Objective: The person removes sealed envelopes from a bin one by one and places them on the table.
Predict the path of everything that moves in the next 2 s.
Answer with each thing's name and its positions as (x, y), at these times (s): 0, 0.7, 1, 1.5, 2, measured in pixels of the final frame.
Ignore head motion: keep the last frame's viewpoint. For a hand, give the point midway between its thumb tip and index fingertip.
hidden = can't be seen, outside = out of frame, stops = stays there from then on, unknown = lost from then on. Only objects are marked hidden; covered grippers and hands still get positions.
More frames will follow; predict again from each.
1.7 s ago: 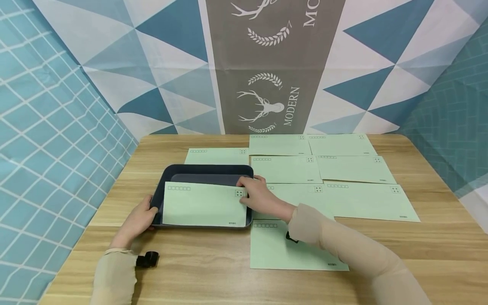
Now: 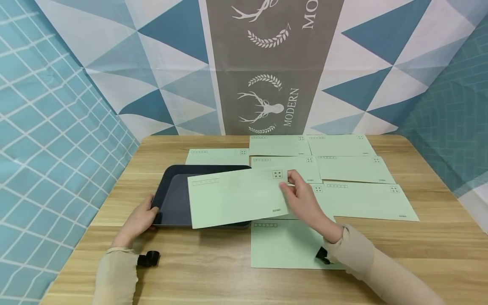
light green envelope: (238, 197) (285, 194) (306, 198) (338, 203) (360, 211)
right hand: (276, 182) (324, 177) (347, 183) (378, 191) (403, 202)

